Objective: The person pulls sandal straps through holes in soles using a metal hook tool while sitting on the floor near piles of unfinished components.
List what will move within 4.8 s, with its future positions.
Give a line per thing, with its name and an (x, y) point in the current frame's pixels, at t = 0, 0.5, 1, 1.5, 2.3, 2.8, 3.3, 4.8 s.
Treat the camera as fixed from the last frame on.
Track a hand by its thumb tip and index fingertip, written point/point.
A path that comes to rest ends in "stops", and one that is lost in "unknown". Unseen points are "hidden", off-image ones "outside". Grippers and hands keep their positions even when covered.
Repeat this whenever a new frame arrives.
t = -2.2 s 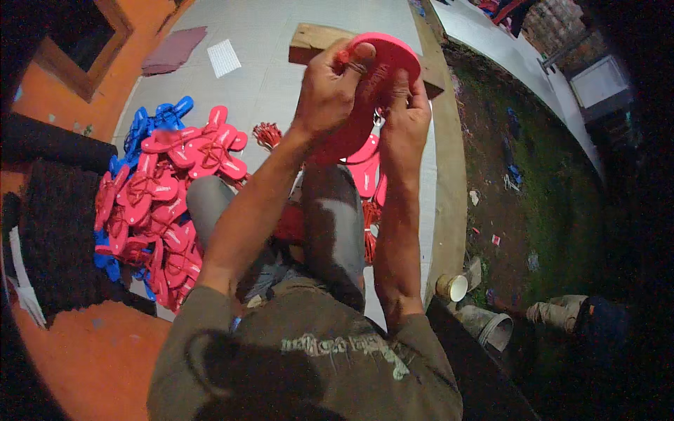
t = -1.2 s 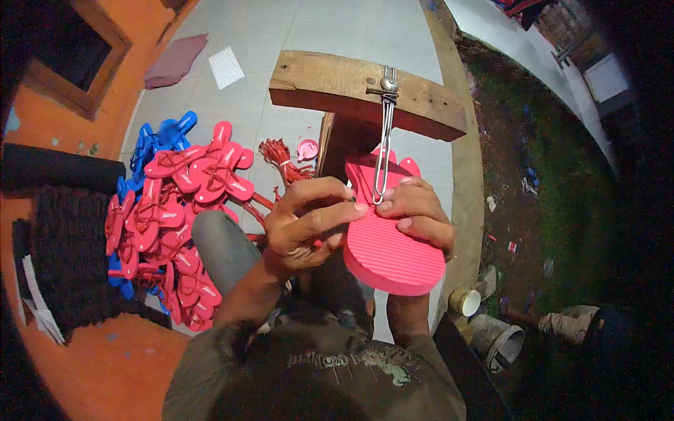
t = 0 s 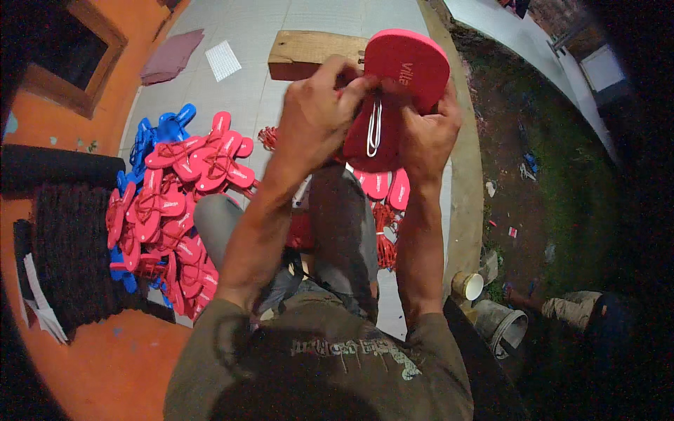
pink flip-flop sole: (395, 97) (391, 107) (397, 102) (399, 102) (376, 293) (360, 212) (348, 241) (253, 189)
pink flip-flop with red strap: (299, 229) (299, 229) (299, 229) (299, 229) hidden hidden hidden (330, 228)
red sandal strap: hidden (289, 164) (354, 140) (372, 148) hidden hidden (336, 283) (243, 191)
left hand: (363, 90)/(348, 84) (254, 159)/(256, 150) (354, 146)/(352, 147) (374, 139)/(366, 161) (332, 166)/(331, 142) (341, 209)/(339, 188) (332, 233)/(340, 224) (180, 193)/(194, 181)
right hand: (392, 93)/(415, 74) (393, 95)/(412, 77) (396, 90)/(411, 73) (397, 94)/(402, 74) (383, 214)/(389, 183) (366, 217)/(366, 200) (363, 243)/(368, 214) (348, 193)/(359, 184)

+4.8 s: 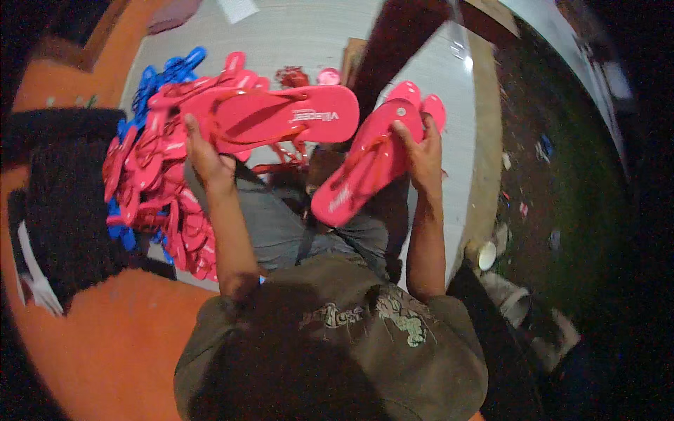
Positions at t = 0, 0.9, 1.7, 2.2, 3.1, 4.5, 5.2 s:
pink flip-flop sole: (276, 116) (367, 203) (137, 141) hidden hidden hidden hidden
pink flip-flop with red strap: (366, 163) (371, 199) (133, 154) hidden hidden hidden hidden
pink flip-flop sole: (432, 112) (432, 112) (430, 117) (387, 150) (477, 54) outside outside
pink flip-flop sole: hidden hidden hidden (436, 121) (436, 121) (427, 123) (399, 162)
red sandal strap: (263, 118) (367, 203) (137, 137) hidden hidden hidden hidden
left hand: (189, 117)/(206, 106) (346, 168)/(341, 159) (158, 175)/(151, 171) (375, 137)/(373, 128) (425, 91)/(434, 64) (307, 168)/(291, 154) (402, 149)/(390, 135)
right hand: (387, 128)/(396, 124) (385, 204)/(393, 183) (407, 129)/(421, 126) (396, 160)/(407, 134) (479, 99)/(487, 74) (416, 144)/(434, 145) (398, 197)/(432, 162)

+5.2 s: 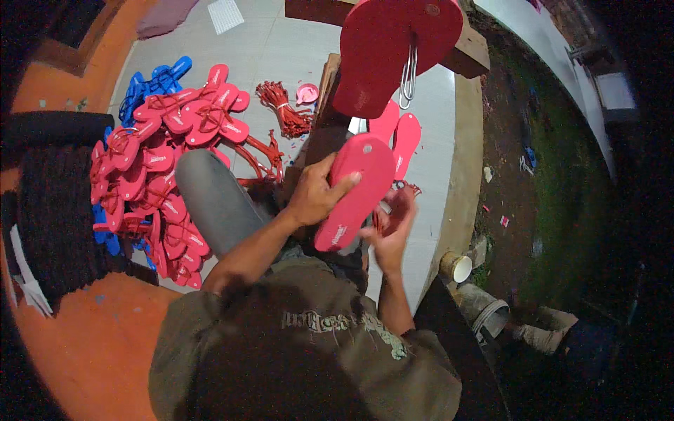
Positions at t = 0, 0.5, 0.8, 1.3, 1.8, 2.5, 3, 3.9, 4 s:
pink flip-flop sole: (356, 192) (393, 162) (404, 145) (400, 45) stops
red sandal strap: hidden hidden hidden hidden (276, 146) (307, 153) (474, 257) (314, 129) (316, 121)
red sandal strap: hidden hidden hidden hidden (279, 155) (292, 152) (222, 248) (296, 190) (295, 192)
left hand: (360, 179)/(352, 162) (359, 174)/(379, 149) (370, 136)/(370, 113) (248, 89)/(243, 95) (273, 124)/(267, 127) (283, 162)/(285, 153) (266, 243)/(268, 237) (297, 147)/(293, 146) (296, 145)/(292, 149)
right hand: (356, 224)/(394, 187) (415, 184)/(432, 163) (432, 153)/(453, 127) (346, 147)/(354, 147) (327, 153)/(330, 151) (306, 164)/(302, 160) (416, 270)/(404, 266) (308, 135)/(310, 128) (310, 135)/(312, 130)

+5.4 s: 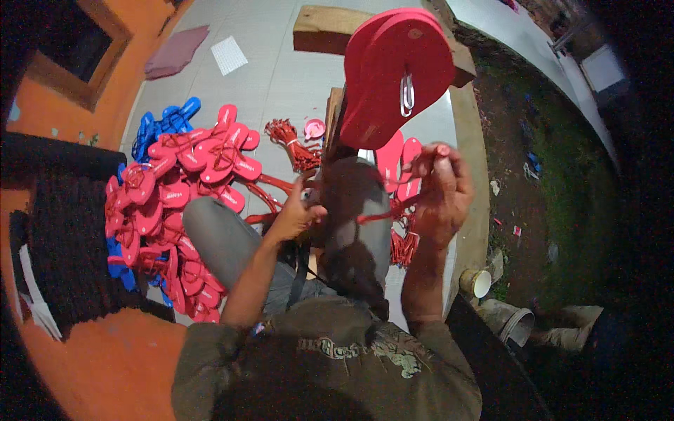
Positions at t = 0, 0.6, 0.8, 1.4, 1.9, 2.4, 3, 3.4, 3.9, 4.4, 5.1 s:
pink flip-flop sole: (396, 84) (396, 84) (396, 84) (396, 89) (398, 96) (400, 97) (395, 95) (396, 95) (403, 97) (389, 263) (323, 179)
red sandal strap: (405, 195) (414, 126) (429, 117) (427, 132) (420, 114) (438, 169) (478, 171) (471, 178) (446, 116) (382, 283) (362, 229)
left hand: (332, 211)/(317, 176) (328, 196)/(312, 181) (327, 201)/(312, 182) (319, 110)/(320, 108) (412, 66)/(398, 52) (405, 78)/(398, 58) (405, 77)/(405, 56) (412, 78)/(403, 58) (401, 63)/(399, 55) (400, 124)/(384, 83) (233, 157)/(243, 146)
right hand: (434, 156)/(423, 145) (403, 117)/(399, 125) (427, 93)/(428, 85) (418, 71)/(416, 58) (420, 112)/(426, 108) (405, 119)/(410, 136) (415, 127)/(421, 134) (419, 122)/(413, 127) (453, 80)/(446, 75) (388, 235)/(403, 197) (398, 186)/(400, 171)

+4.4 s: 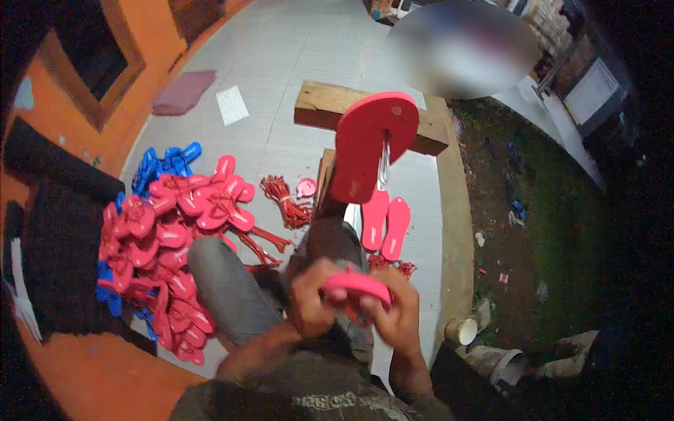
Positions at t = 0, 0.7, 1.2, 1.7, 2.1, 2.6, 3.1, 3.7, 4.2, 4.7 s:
pink flip-flop sole: (356, 289) (302, 226) (349, 206) (351, 190) (355, 188) (363, 155) (350, 125) (345, 143) stops
red sandal strap: (353, 310) (337, 273) (316, 279) (317, 278) (318, 277) (318, 276) (327, 225) (320, 237) (332, 248) (338, 203)
left hand: (358, 178)/(350, 148) (228, 206)/(236, 198) (342, 224)/(336, 196) (342, 201)/(347, 186) (345, 195)/(341, 177) (372, 177)/(341, 154) (314, 158)/(283, 148) (321, 235)/(317, 227) (287, 291)/(284, 287) (256, 137)/(268, 131)
right hand: (356, 270)/(368, 239) (368, 235)/(370, 222) (354, 225)/(355, 207) (367, 207)/(373, 191) (371, 201)/(378, 182) (377, 181)/(385, 166) (376, 177)/(380, 181) (314, 267)/(326, 247) (368, 297)/(363, 291) (418, 194)/(407, 190)

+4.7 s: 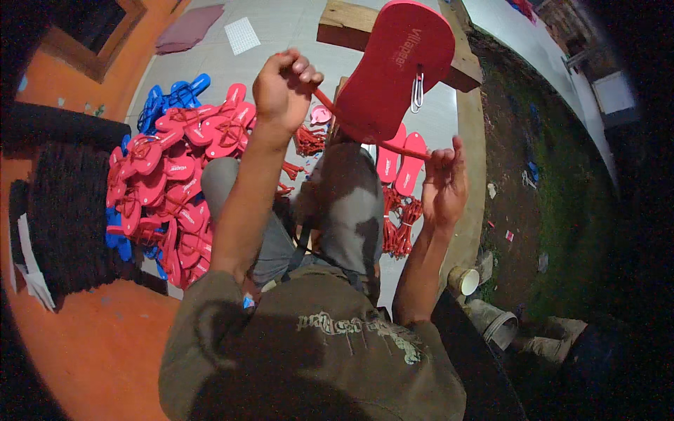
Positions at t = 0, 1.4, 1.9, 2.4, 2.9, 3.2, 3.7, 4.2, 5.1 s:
pink flip-flop sole: (394, 72) (403, 71) (394, 95) (394, 257) (415, 171) (421, 180) (452, 89) (428, 84) (431, 85)
red sandal strap: (374, 140) (411, 115) (410, 136) hidden hidden hidden (421, 166) (355, 171) (402, 89)
left hand: (287, 57)/(301, 52) (437, 39)/(412, 32) (417, 39)/(403, 42) (445, 59)/(429, 36) (395, 180)/(402, 143) (406, 156)/(407, 130) (424, 80)/(403, 65) (346, 195)/(343, 195) (394, 101)/(384, 114)
right hand: (459, 149)/(448, 140) (424, 116)/(405, 134) (455, 96)/(436, 100) (462, 49)/(454, 41) (418, 182)/(424, 157) (431, 165)/(447, 154) (443, 94)/(465, 84) (439, 78)/(454, 67) (439, 78)/(460, 66)

